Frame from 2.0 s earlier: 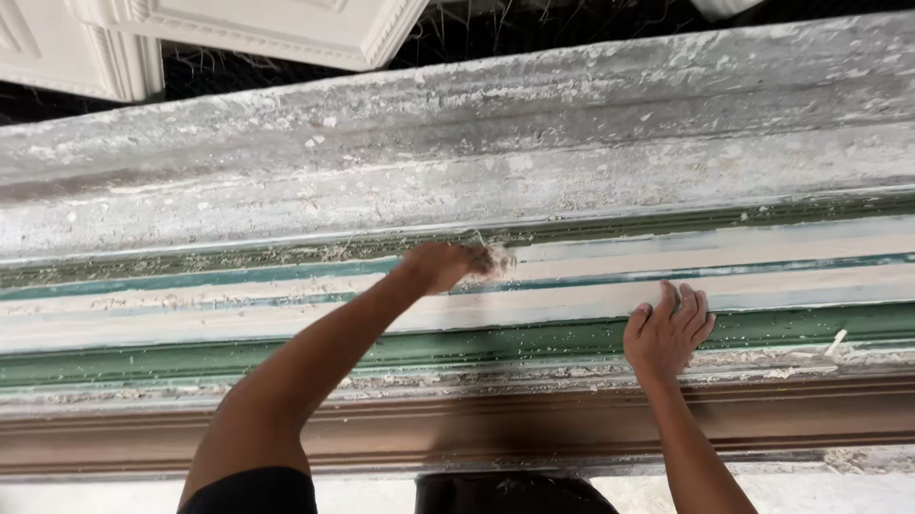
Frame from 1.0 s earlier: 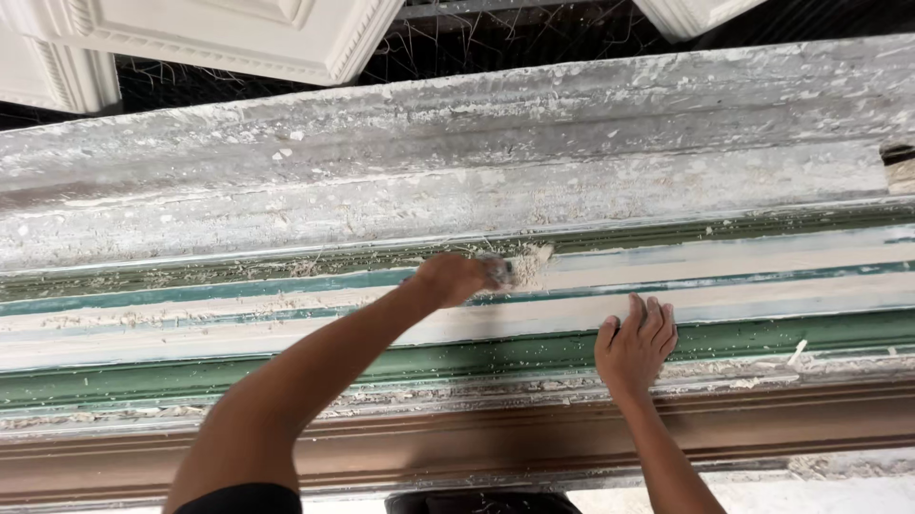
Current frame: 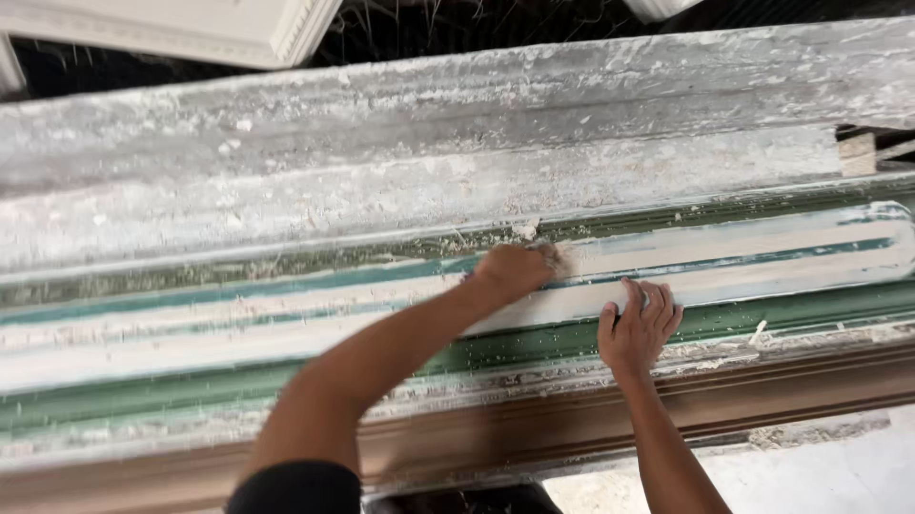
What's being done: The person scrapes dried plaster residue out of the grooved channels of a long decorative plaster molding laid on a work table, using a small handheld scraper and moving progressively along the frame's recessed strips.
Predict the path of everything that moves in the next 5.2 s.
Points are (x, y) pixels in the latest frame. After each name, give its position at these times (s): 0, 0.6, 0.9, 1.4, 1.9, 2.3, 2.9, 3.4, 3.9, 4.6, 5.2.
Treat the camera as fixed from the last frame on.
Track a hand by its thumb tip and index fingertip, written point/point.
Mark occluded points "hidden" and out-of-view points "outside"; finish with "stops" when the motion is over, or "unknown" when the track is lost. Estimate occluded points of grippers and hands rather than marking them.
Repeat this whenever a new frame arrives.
small plaster-crusted scraper with purple handle: (546, 258) (557, 239) (500, 254) (527, 248) (539, 248) (658, 234) (640, 235) (743, 227) (751, 223) (744, 223) (863, 198)
left hand: (513, 270)/(532, 261) (527, 252)/(554, 254) (501, 263)/(521, 259) (530, 251)/(555, 256) (536, 262)/(560, 262) (638, 247)/(652, 249) (652, 249)/(647, 251) (751, 242)/(752, 238) (747, 245)/(743, 229) (748, 237)/(763, 235) (846, 214)/(870, 210)
right hand: (608, 299)/(624, 276) (594, 286)/(610, 266) (730, 303)/(739, 287) (793, 265)/(805, 245) (789, 272)/(799, 252) (805, 272)/(809, 251) (806, 273)/(816, 251) (816, 278)/(821, 255) (899, 245)/(902, 241) (906, 245)/(909, 234) (906, 244)/(909, 231)

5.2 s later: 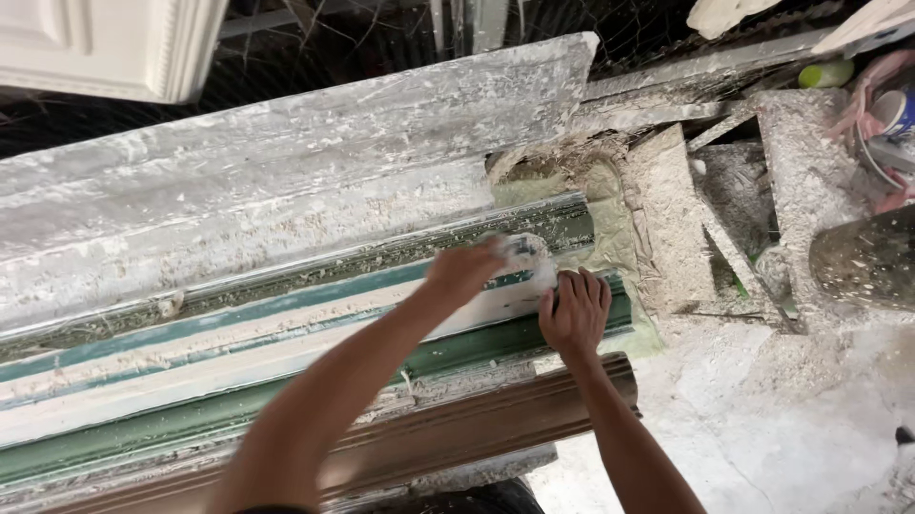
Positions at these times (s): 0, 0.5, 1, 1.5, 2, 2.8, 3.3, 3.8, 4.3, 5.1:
small plaster-crusted scraper with purple handle: (500, 248) (536, 240) (512, 308) (534, 318) (541, 262) (551, 247) (538, 307) outside outside outside
left hand: (484, 268)/(512, 260) (529, 263)/(546, 252) (520, 345)/(537, 309) (550, 329)/(553, 299) (562, 287)/(567, 263) (572, 284)/(577, 264) (549, 325)/(538, 286) outside outside outside
right hand: (550, 292)/(560, 276) (554, 285)/(560, 271) (553, 278)/(554, 269) (554, 273)/(546, 266) (569, 278)/(551, 268) (572, 266)/(556, 264) (555, 239)/(549, 242) (466, 252)/(483, 242) outside outside

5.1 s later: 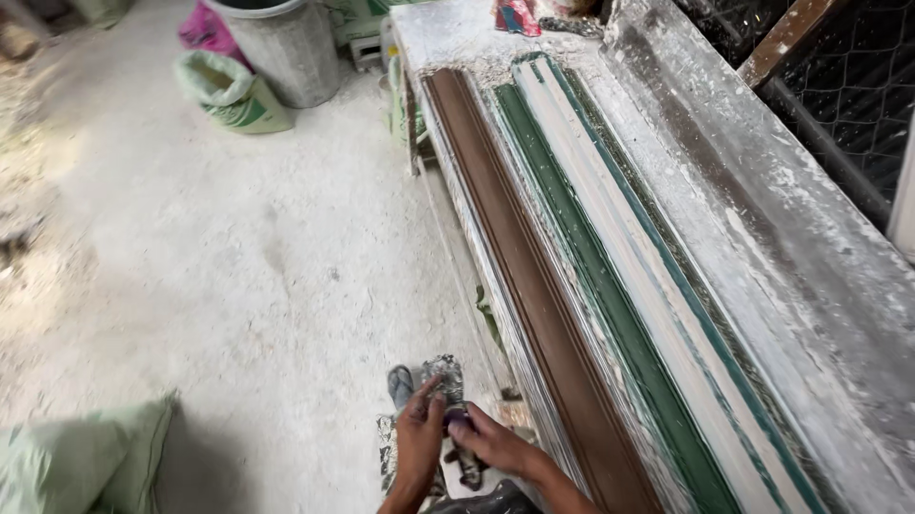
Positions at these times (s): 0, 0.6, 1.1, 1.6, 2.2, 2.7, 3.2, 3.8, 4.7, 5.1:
small plaster-crusted scraper with purple handle: (452, 403) (538, 237) (593, 176) (590, 171) (569, 134) (582, 149) (569, 135) (556, 116) (577, 139) (557, 135)
left hand: (439, 394)/(439, 375) (520, 241)/(534, 216) (583, 182)/(591, 163) (575, 171)/(583, 155) (561, 145)/(568, 129) (570, 158)/(575, 139) (557, 142)/(565, 125) (547, 129)/(559, 111) (558, 145)/(591, 141) (543, 127)/(556, 154)
right hand: (458, 419)/(460, 409) (534, 247)/(547, 240) (590, 162)/(598, 159) (585, 163)/(592, 161) (570, 137)/(576, 130) (577, 137)/(584, 129) (567, 128)/(574, 122) (555, 107)/(562, 107) (532, 180)/(554, 169) (633, 321)/(657, 337)

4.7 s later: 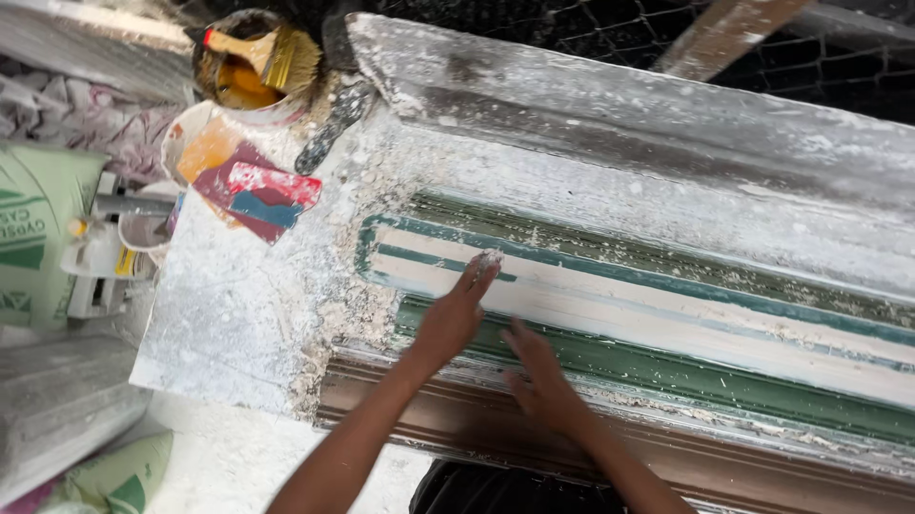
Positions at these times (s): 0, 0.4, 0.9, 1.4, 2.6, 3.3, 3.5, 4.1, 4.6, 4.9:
small plaster-crusted scraper with purple handle: (482, 274) (442, 274) (477, 278) (500, 281) (501, 279) (521, 283) (498, 283) (539, 289) (565, 297) (519, 284)
left hand: (474, 302)/(498, 262) (424, 290)/(466, 290) (434, 283)/(488, 291) (471, 291)/(509, 299) (473, 286)/(512, 296) (493, 297)/(520, 303) (489, 295)/(518, 306) (508, 302)/(542, 309) (545, 315)/(571, 315) (504, 295)/(546, 307)
right hand: (510, 376)/(508, 335) (724, 365)/(750, 350) (727, 366)/(754, 347) (725, 365)/(752, 347) (723, 367)/(751, 348) stops

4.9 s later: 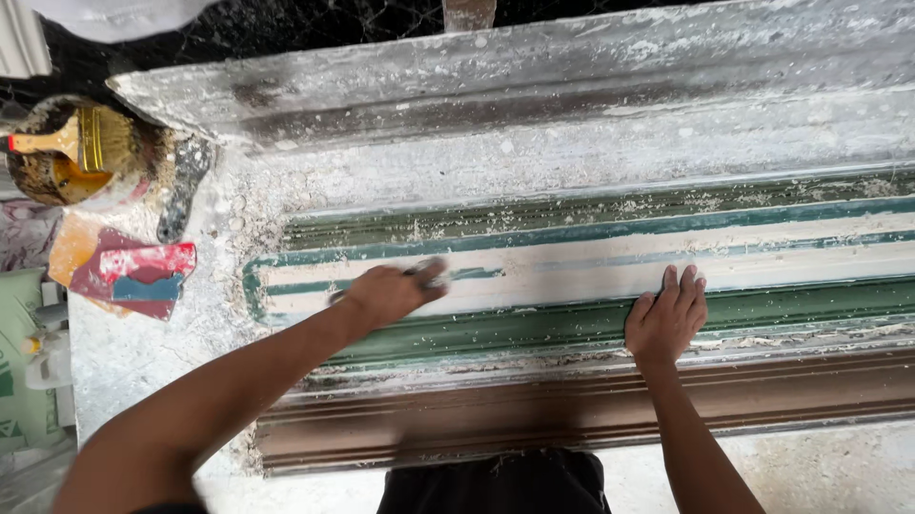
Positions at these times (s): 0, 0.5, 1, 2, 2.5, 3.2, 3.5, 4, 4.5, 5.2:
small plaster-crusted scraper with purple handle: (420, 276) (470, 273) (514, 266) (525, 264) (486, 269) (555, 264) (531, 266) (608, 267) (586, 269) (570, 267)
left hand: (409, 292)/(455, 289) (445, 297)/(479, 292) (488, 288)/(517, 283) (489, 280)/(526, 282) (483, 277)/(527, 283) (531, 282)/(562, 283) (505, 283)/(546, 282) (577, 286)/(603, 284) (558, 286)/(594, 288) (540, 287)/(579, 283)
right hand: (648, 295)/(672, 269) (648, 297)/(671, 271) (644, 293)/(667, 267) (767, 273)/(785, 247) (766, 275)/(786, 247) (768, 278)/(789, 250) stops

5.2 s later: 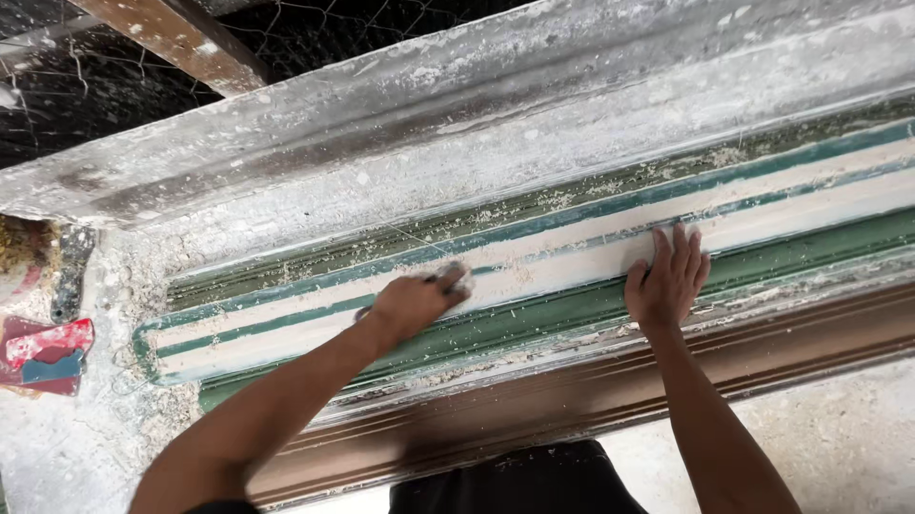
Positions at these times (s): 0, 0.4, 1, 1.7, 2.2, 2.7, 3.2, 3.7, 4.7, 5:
small plaster-crusted scraper with purple handle: (445, 281) (451, 282) (466, 277) (488, 270) (477, 276) (489, 272) (481, 274) (526, 262) (459, 267) (474, 262)
left hand: (415, 307)/(457, 295) (426, 301)/(462, 296) (438, 297)/(476, 291) (460, 296)/(493, 284) (449, 296)/(485, 289) (479, 291)/(510, 281) (491, 288)/(525, 279) (503, 288)/(528, 279) (437, 288)/(472, 278) (453, 282)/(484, 272)

